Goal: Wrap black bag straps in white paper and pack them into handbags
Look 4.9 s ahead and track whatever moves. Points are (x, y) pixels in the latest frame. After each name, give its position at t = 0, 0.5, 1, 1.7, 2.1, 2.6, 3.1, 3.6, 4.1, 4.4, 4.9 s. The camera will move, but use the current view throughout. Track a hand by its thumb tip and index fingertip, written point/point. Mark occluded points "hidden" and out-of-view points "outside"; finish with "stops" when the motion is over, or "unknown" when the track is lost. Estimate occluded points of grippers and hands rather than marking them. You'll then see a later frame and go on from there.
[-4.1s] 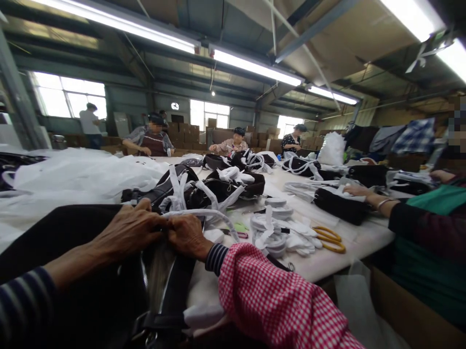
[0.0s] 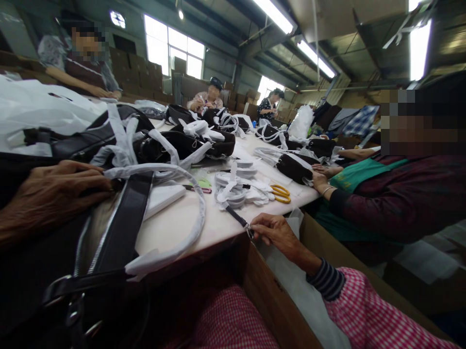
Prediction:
black handbag with white-wrapped handles: hidden (46, 258) outside (17, 285) (30, 278) (30, 278) (33, 277) (33, 277) (23, 278) (16, 277) (14, 278)
coiled strap wrapped in white paper: (229, 190) (229, 190) (229, 190) (171, 187) (168, 185) (163, 192) stops
right hand: (251, 226)/(250, 228) (250, 225)/(249, 228) (239, 231)/(236, 231) (121, 156)/(125, 171) (104, 187)/(102, 194) (96, 192)/(106, 188) unknown

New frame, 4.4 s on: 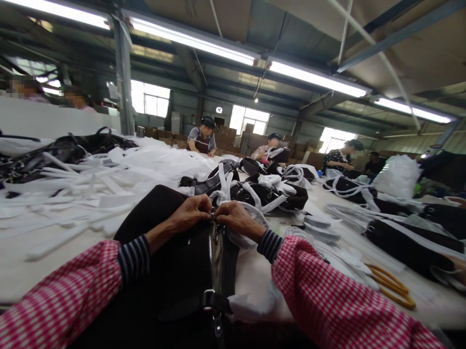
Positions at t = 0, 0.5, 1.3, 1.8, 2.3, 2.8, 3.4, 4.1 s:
coiled strap wrapped in white paper: (244, 231) (242, 232) (248, 237) (246, 236) (245, 237) (245, 234) (246, 235) (250, 239)
left hand: (212, 217)/(210, 213) (220, 220)/(221, 218) (220, 212)/(215, 220) (219, 211)/(216, 217) (218, 211)/(216, 217) (218, 211)/(215, 218) (217, 213)/(214, 219) (218, 217)/(217, 217)
right hand: (219, 221)/(215, 222) (220, 215)/(221, 220) (242, 216)/(242, 221) (219, 202)/(225, 207) (214, 207)/(220, 213) (214, 208)/(218, 214) (216, 210)/(220, 214) (222, 213)/(225, 218)

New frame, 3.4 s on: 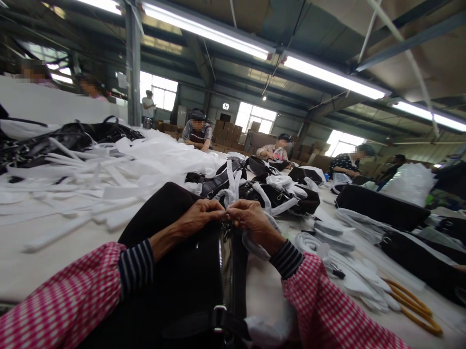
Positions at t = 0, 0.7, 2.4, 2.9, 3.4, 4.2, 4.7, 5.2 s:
black handbag with white-wrapped handles: (183, 273) (175, 267) (182, 252) (186, 259) (199, 196) (208, 152) (208, 152) hidden
coiled strap wrapped in white paper: (256, 239) (264, 245) (184, 274) outside hidden hidden hidden hidden
right hand: (226, 210)/(230, 215) (233, 214)/(236, 220) (231, 284)/(233, 291) outside unknown

